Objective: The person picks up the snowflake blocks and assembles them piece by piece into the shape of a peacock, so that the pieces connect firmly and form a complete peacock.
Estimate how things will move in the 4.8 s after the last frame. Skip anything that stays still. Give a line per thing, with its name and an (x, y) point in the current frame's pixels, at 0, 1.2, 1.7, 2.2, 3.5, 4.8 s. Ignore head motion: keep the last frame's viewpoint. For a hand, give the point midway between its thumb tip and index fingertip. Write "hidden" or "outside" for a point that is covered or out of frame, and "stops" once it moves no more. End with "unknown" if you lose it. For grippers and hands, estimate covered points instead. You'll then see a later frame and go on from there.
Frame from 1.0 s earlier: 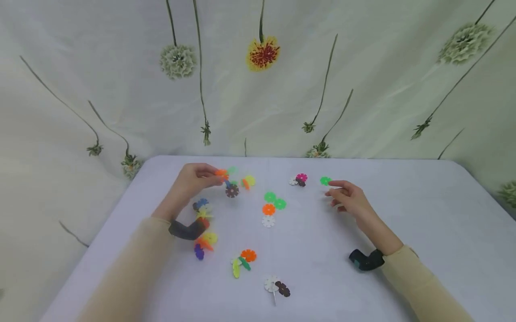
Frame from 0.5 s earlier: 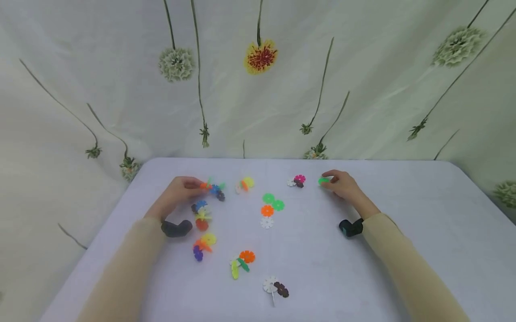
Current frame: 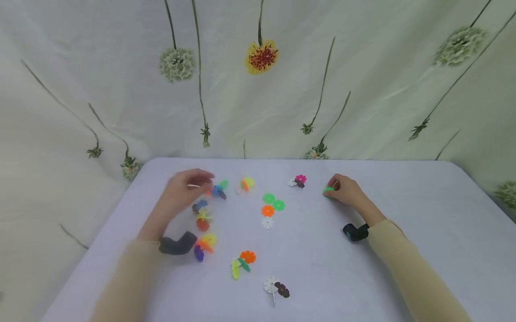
green snowflake disc: (328, 190) (305, 218) (290, 222) (287, 228) (272, 221) (272, 234)
green snowflake disc: (279, 206) (279, 206) (279, 206) (279, 206) (278, 205) (285, 217)
left hand: (214, 187) (254, 221) (258, 217) (264, 227) (252, 216) (257, 220)
right hand: (316, 190) (296, 214) (282, 220) (280, 226) (268, 201) (279, 220)

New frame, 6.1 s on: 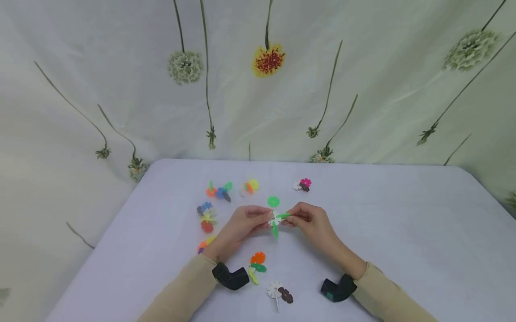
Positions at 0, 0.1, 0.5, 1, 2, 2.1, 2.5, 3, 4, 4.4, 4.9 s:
green snowflake disc: (275, 231) (273, 219) (255, 210) (264, 229) (264, 245) (264, 246) hidden hidden hidden hidden hidden
white snowflake disc: (275, 221) (273, 207) (258, 200) (272, 220) (275, 244) (276, 246) (273, 236) (264, 233) (274, 234) stops
green snowflake disc: (284, 216) (284, 206) (268, 202) (278, 229) (276, 256) (277, 258) (272, 244) (264, 241) (274, 242) (276, 245) (278, 242)
green snowflake disc: (273, 201) (273, 201) (272, 200) (283, 212) (278, 232) (279, 234) (274, 228) (266, 227) (274, 227) stops
orange snowflake disc: (274, 219) (274, 219) (274, 219) (274, 219) (274, 219) (274, 219) (274, 219) (273, 219) (286, 228) stops
left hand: (261, 215) (259, 210) (244, 202) (258, 218) (265, 238) (265, 239) (263, 224) (252, 226) (259, 231) (263, 233) (264, 231)
right hand: (276, 218) (275, 211) (264, 198) (274, 213) (270, 232) (271, 235) (270, 227) (265, 216) (274, 223) stops

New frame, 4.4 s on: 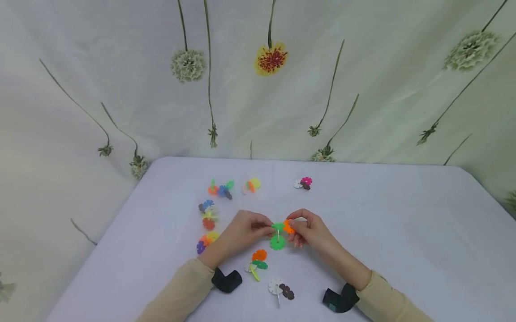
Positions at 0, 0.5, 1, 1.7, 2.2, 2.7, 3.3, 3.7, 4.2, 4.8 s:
white snowflake disc: (278, 234) (279, 231) (276, 232) (295, 233) (342, 224) stops
green snowflake disc: (277, 242) (279, 239) (277, 241) (300, 243) (348, 233) stops
green snowflake disc: (278, 227) (276, 225) (276, 225) (289, 224) (335, 216) stops
orange snowflake disc: (289, 226) (287, 224) (287, 226) (301, 219) (341, 211) stops
blue, yellow, red and brown block cluster: (208, 214) (208, 214) (208, 214) (208, 214) (208, 214) (208, 214) (209, 215) (216, 208) (222, 201) (264, 239)
white and brown block cluster: (281, 289) (281, 289) (281, 289) (281, 289) (281, 289) (281, 289) (280, 290) (280, 295) (280, 295) (295, 285)
left hand: (264, 231) (265, 228) (265, 226) (272, 225) (222, 204) (179, 203) (196, 211) (202, 209) (209, 200) (250, 232)
right hand: (276, 222) (276, 218) (276, 218) (289, 227) (334, 218) unknown

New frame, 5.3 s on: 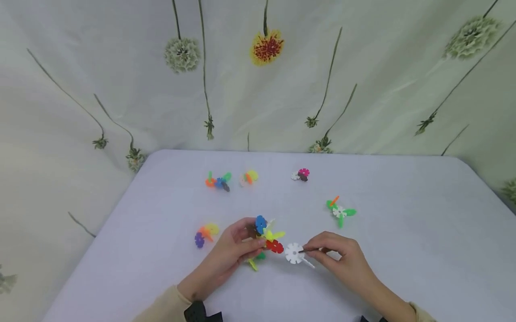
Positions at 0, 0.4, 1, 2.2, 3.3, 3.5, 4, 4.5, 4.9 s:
left hand: (255, 231) (255, 231) (257, 235) (267, 245) (266, 238) (267, 239) (267, 238) (269, 235) (270, 241)
right hand: (296, 253) (294, 254) (294, 254) (287, 257) (286, 252) (289, 253) (287, 251) (289, 244) (288, 252)

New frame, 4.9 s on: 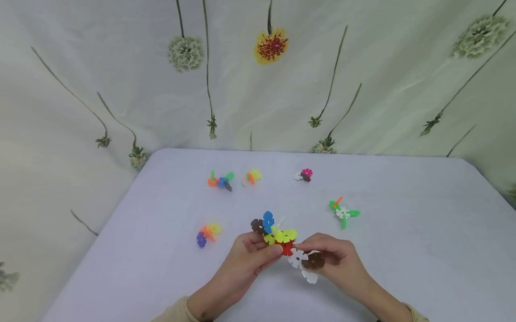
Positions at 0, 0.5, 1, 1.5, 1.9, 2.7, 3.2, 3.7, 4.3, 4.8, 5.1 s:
blue, yellow, red and brown block cluster: (274, 234) (274, 234) (247, 203) (240, 208) (262, 230) (265, 235) (267, 239) (266, 237) (266, 239) (266, 242) (267, 245)
white and brown block cluster: (305, 262) (300, 261) (279, 224) (270, 225) (279, 258) (285, 260) (287, 261) (290, 261) (290, 260) (288, 263) (289, 266)
orange, dark green, yellow and white block cluster: (256, 260) (256, 260) (256, 260) (262, 255) (301, 231) (298, 236) (299, 241) (304, 239) (304, 239) (301, 243) (299, 245)
left hand: (273, 242) (274, 238) (245, 210) (238, 209) (261, 234) (265, 239) (267, 243) (267, 241) (266, 241) (267, 245) (270, 246)
right hand: (290, 253) (288, 254) (279, 229) (259, 253) (297, 232) (294, 237) (289, 244) (297, 241) (296, 240) (293, 247) (291, 251)

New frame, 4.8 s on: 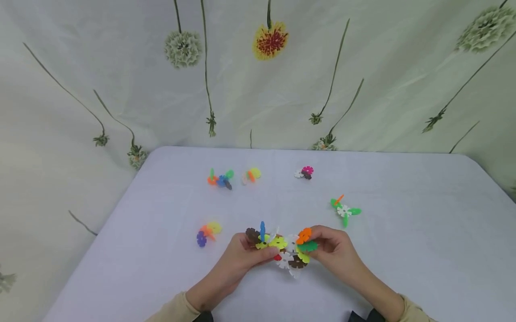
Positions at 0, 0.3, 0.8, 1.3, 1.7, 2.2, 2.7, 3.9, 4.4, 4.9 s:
blue, yellow, red and brown block cluster: (267, 241) (268, 245) (236, 204) (226, 193) (242, 209) (264, 233) (267, 235) (265, 236) (265, 238) (267, 241)
white and brown block cluster: (289, 262) (290, 265) (256, 226) (245, 215) (259, 231) (269, 264) (269, 269) (264, 269) (264, 271) (267, 274)
orange, dark green, yellow and white block cluster: (302, 243) (300, 246) (265, 207) (251, 192) (268, 215) (286, 252) (288, 259) (284, 260) (285, 261) (288, 262)
pink, brown and white block cluster: (306, 172) (306, 172) (306, 172) (306, 172) (302, 177) (289, 208) (270, 217) stops
yellow, orange, light green and white block cluster: (252, 175) (252, 175) (252, 175) (252, 175) (252, 175) (252, 175) (252, 175) (296, 232) (295, 233) (292, 237)
left hand: (268, 244) (270, 246) (234, 206) (223, 197) (240, 210) (265, 237) stops
right hand: (294, 246) (292, 250) (272, 220) (285, 164) (291, 179) (275, 210) (250, 180) (291, 234) (290, 235) (287, 239)

